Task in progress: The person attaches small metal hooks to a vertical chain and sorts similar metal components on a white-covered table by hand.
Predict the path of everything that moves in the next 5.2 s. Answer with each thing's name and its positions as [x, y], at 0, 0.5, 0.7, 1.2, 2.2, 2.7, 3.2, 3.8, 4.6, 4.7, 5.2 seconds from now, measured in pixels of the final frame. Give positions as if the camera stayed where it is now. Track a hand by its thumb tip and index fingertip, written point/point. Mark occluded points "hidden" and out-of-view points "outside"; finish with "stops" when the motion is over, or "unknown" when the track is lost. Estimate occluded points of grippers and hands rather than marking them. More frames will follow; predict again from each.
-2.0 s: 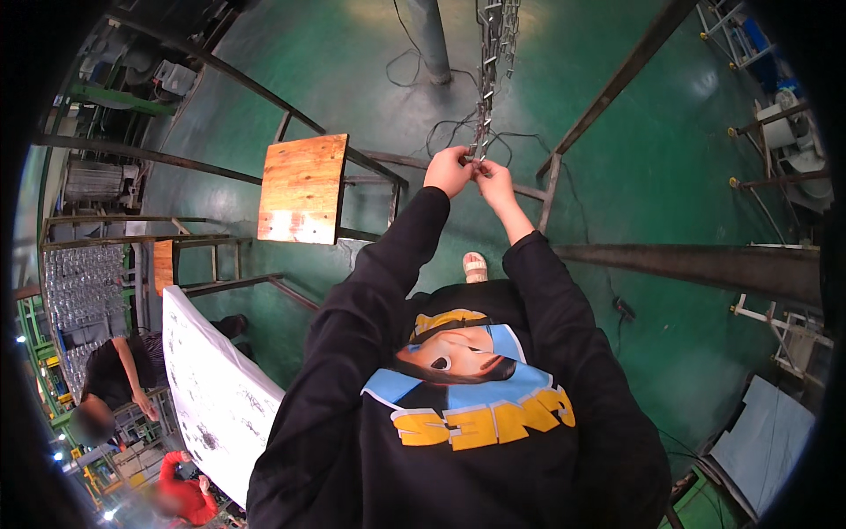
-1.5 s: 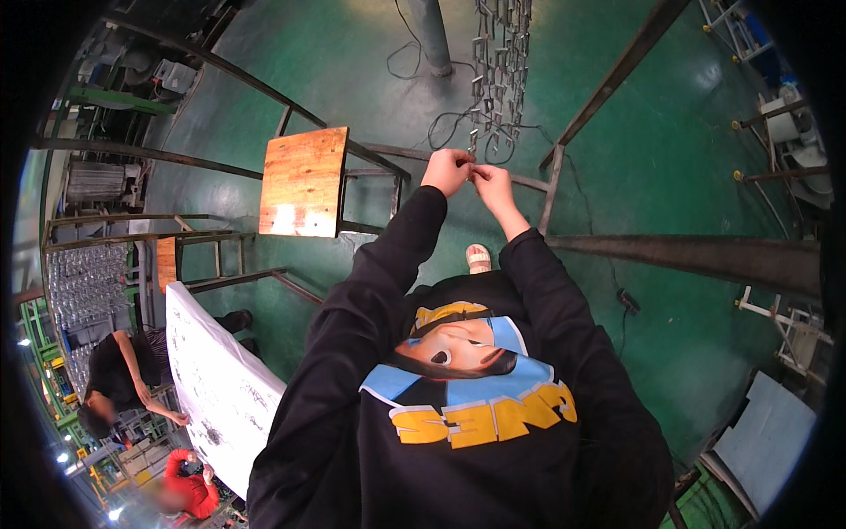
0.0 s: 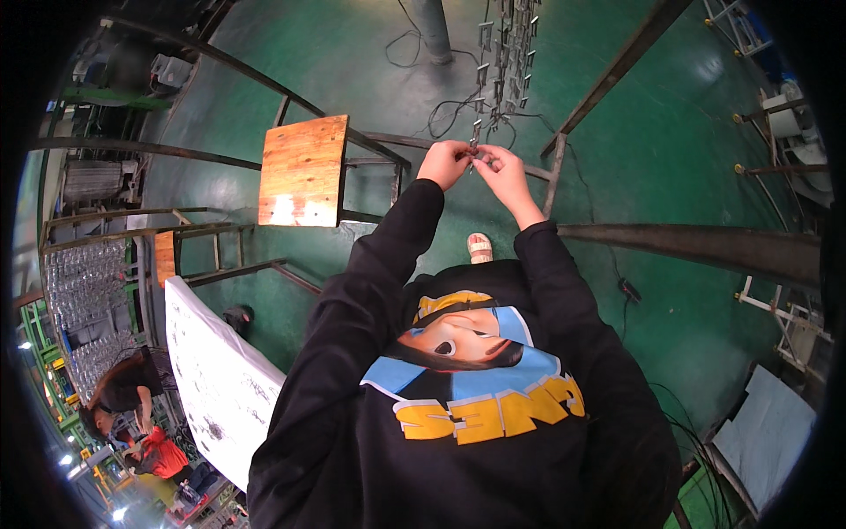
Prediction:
chain of metal hooks and small tubes: [477, 122] [487, 124] [490, 129] [496, 132] [331, 334] [325, 415] [318, 406] [307, 415] [303, 418] [307, 417] [309, 411]
small metal tube: hidden hidden hidden hidden hidden hidden [344, 447] [310, 427] hidden hidden hidden
left hand: [470, 158]/[468, 151] [483, 160]/[477, 130] [486, 150]/[480, 129] [475, 176]/[469, 158] [335, 391]/[322, 405] [339, 442]/[339, 446] [340, 434]/[344, 436] [314, 432]/[317, 432] [303, 427]/[301, 431] [305, 424]/[303, 429] [306, 418]/[307, 424]
right hand: [478, 162]/[478, 153] [488, 150]/[487, 148] [491, 151]/[490, 149] [497, 149]/[496, 151] [327, 330]/[324, 330] [314, 413]/[313, 416] [310, 407]/[309, 410] [298, 417]/[297, 417] [282, 411]/[282, 414] [282, 424]/[284, 428] [286, 419]/[287, 416]

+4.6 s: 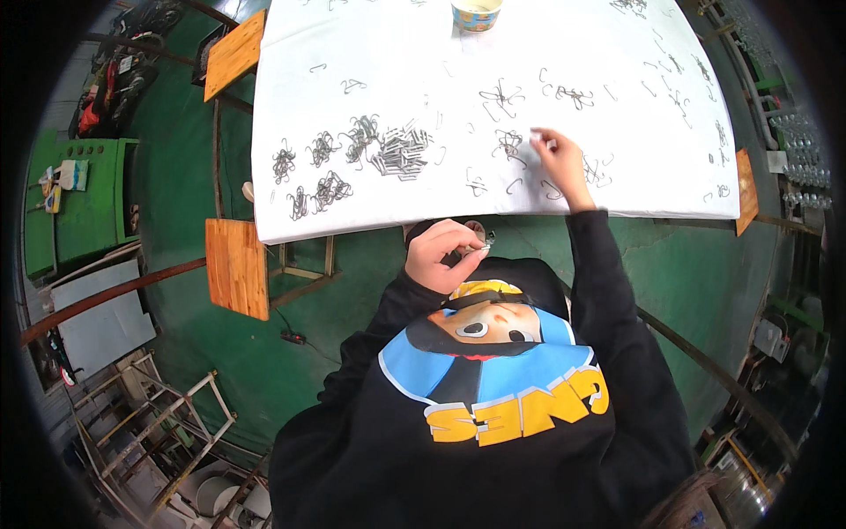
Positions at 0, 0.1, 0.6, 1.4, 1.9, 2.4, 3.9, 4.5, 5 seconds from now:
chain of metal hooks and small tubes: [486, 243] [481, 245] [483, 251] [496, 242] [507, 236] [498, 233] [488, 234] stops
small wire hook: hidden hidden [521, 111] [506, 227] hidden hidden hidden hidden hidden
small metal tube: hidden hidden hidden hidden [478, 181] [504, 222] [492, 220] [490, 217] hidden
left hand: [478, 252]/[477, 246] [477, 251]/[476, 246] [481, 253]/[476, 249] [488, 244]/[489, 236] [478, 183]/[477, 174] [496, 217]/[498, 216] [480, 219]/[487, 221] [482, 218]/[482, 223] [481, 233]/[479, 231]
right hand: [534, 143]/[534, 130] [527, 104]/[522, 96] [525, 115]/[526, 117] [506, 238]/[508, 234] [519, 247]/[520, 240] [506, 243]/[507, 237] [491, 246]/[486, 234] [491, 242]/[491, 236] [526, 128]/[526, 121]

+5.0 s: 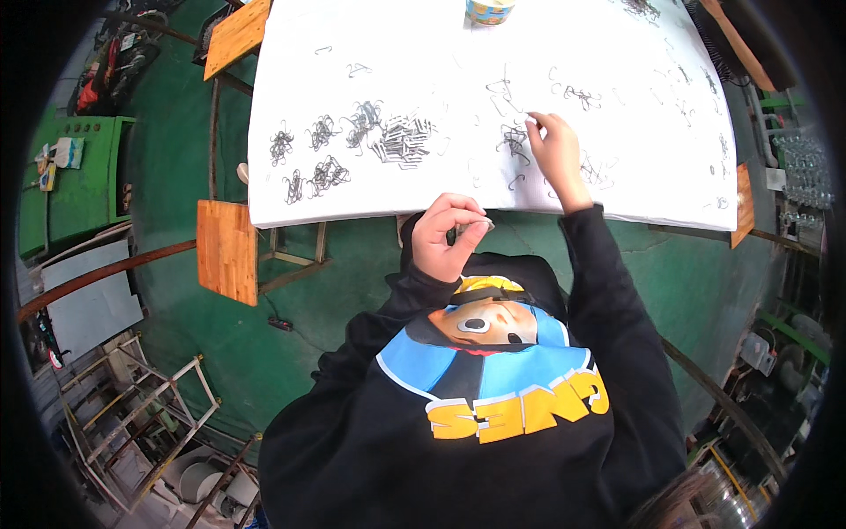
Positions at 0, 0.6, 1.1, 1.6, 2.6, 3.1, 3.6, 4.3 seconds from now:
chain of metal hooks and small tubes: [489, 225] [479, 219] [483, 216] [490, 227] [473, 229] [467, 239] [465, 223] [478, 231]
small wire hook: hidden [508, 147] [494, 212] hidden hidden hidden hidden hidden
left hand: [483, 228]/[482, 225] [471, 221]/[470, 221] [475, 222]/[471, 214] [422, 123]/[410, 128] [460, 230]/[463, 225] [458, 244]/[461, 238] [454, 228]/[453, 224] [399, 124]/[394, 116]
right hand: [532, 125]/[533, 117] [511, 156]/[509, 163] [493, 219]/[494, 220] [505, 237]/[503, 232] [480, 247]/[480, 228] [487, 101]/[489, 100] [486, 223]/[482, 226] [490, 243]/[486, 238]

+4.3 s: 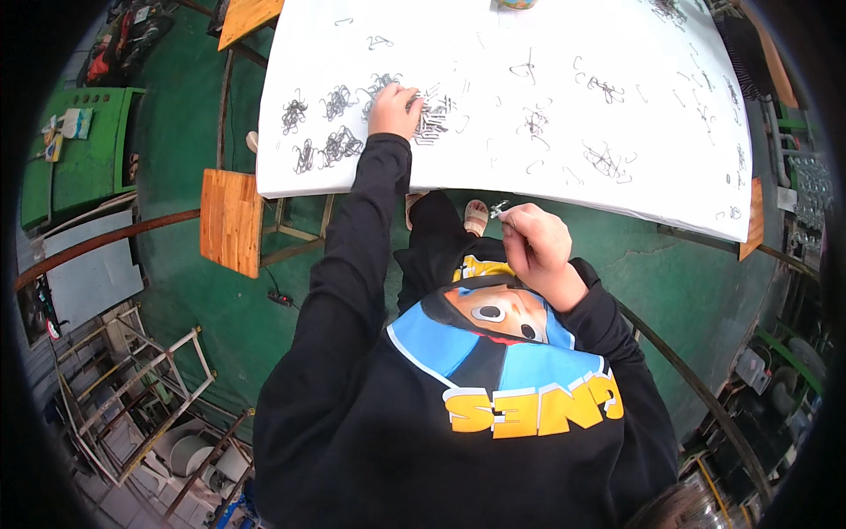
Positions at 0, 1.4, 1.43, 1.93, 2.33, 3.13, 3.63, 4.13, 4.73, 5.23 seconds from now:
small wire hook: hidden hidden hidden [529, 70] [516, 201] hidden hidden hidden hidden hidden
small metal tube: hidden hidden hidden hidden hidden hidden [486, 94] [502, 195] [491, 194] [488, 208]
left hand: [419, 99]/[414, 91] [477, 198]/[480, 197] [479, 200]/[482, 199] [480, 212]/[481, 207] [475, 198]/[477, 197] [465, 84]/[455, 83] [488, 98]/[483, 96] [500, 200]/[496, 192] [487, 201]/[483, 194] [484, 215]/[477, 206]
right hand: [508, 224]/[505, 218] [533, 138]/[534, 119] [538, 121]/[540, 106] [536, 76]/[539, 78] [513, 212]/[517, 209] [515, 234]/[523, 234] [504, 223]/[511, 219] [498, 223]/[508, 216] [497, 225]/[501, 216] [539, 100]/[542, 89]

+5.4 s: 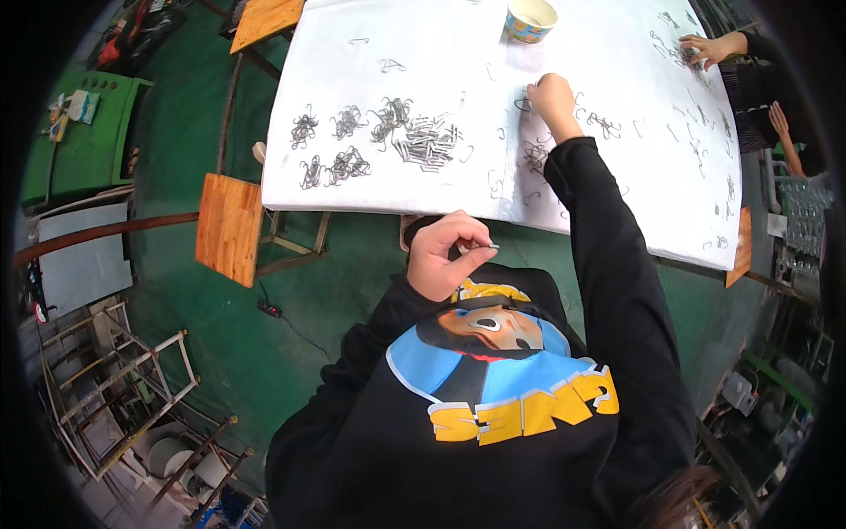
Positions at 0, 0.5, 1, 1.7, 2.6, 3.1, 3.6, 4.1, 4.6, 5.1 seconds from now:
chain of metal hooks and small tubes: [492, 246] [489, 242] [489, 232] [499, 247] [474, 256] [478, 247] [480, 240] [504, 222] [500, 242] [486, 230]
small wire hook: [525, 103] [527, 114] [506, 225] hidden hidden hidden hidden hidden hidden hidden
small metal tube: hidden hidden hidden hidden hidden [434, 132] [478, 184] [511, 214] hidden hidden
small wire hook: hidden hidden [529, 108] [529, 108] [529, 108] [529, 108] [529, 108] [529, 108] [515, 97] [505, 226]
left hand: [489, 253]/[484, 245] [481, 249]/[478, 242] [485, 237]/[482, 230] [431, 154]/[425, 149] [427, 130]/[421, 129] [434, 137]/[432, 133] [469, 172]/[473, 169] [497, 216]/[500, 211] [492, 240]/[495, 236] [476, 229]/[478, 225]
right hand: [535, 89]/[539, 87] [527, 112]/[527, 118] [505, 232]/[506, 232] [516, 255]/[520, 256] [485, 271]/[489, 268] [491, 253]/[496, 250] [492, 246]/[498, 240] [502, 238]/[506, 233] [526, 102]/[526, 102] [519, 207]/[518, 207]

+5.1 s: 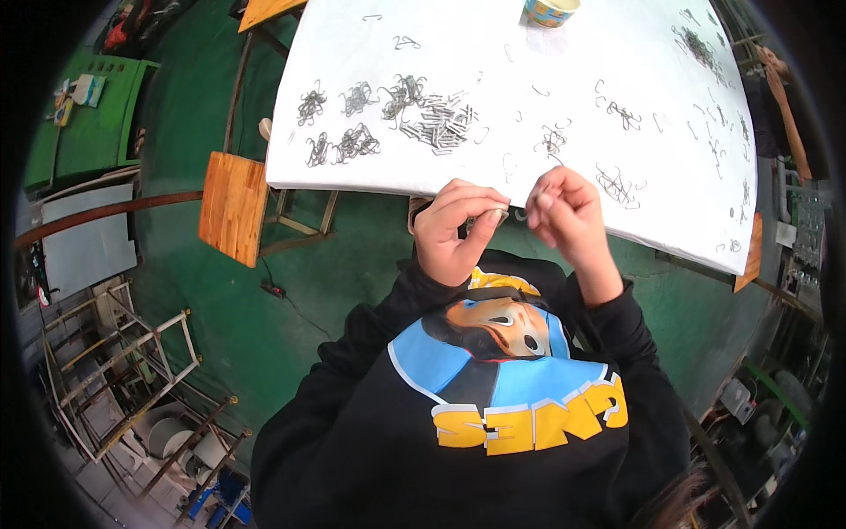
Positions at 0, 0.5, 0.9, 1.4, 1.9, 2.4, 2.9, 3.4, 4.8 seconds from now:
chain of metal hooks and small tubes: [504, 213] [516, 211] [518, 218] [504, 218] [500, 213] [492, 232] [463, 208] [491, 219] [500, 213]
small wire hook: [526, 209] [542, 200] hidden hidden hidden hidden hidden hidden hidden
small metal tube: hidden hidden [439, 133] [461, 155] [501, 206] [492, 232] [463, 208] hidden hidden
small wire hook: hidden hidden [549, 91] [549, 91] [549, 91] [528, 129] [502, 177] [512, 212] hidden
left hand: [492, 211]/[495, 207] [503, 213]/[502, 202] [440, 139]/[430, 134] [454, 157]/[455, 155] [491, 212]/[486, 206] [486, 232]/[480, 229] [461, 213]/[454, 209] [476, 213]/[473, 200] [503, 198]/[495, 195]
right hand: [539, 191]/[538, 191] [528, 214]/[531, 210] [541, 233]/[544, 230] [520, 232]/[522, 224] [501, 219]/[505, 210] [510, 55]/[513, 54] [505, 160]/[506, 169] [510, 219]/[516, 226] [511, 218]/[512, 211]

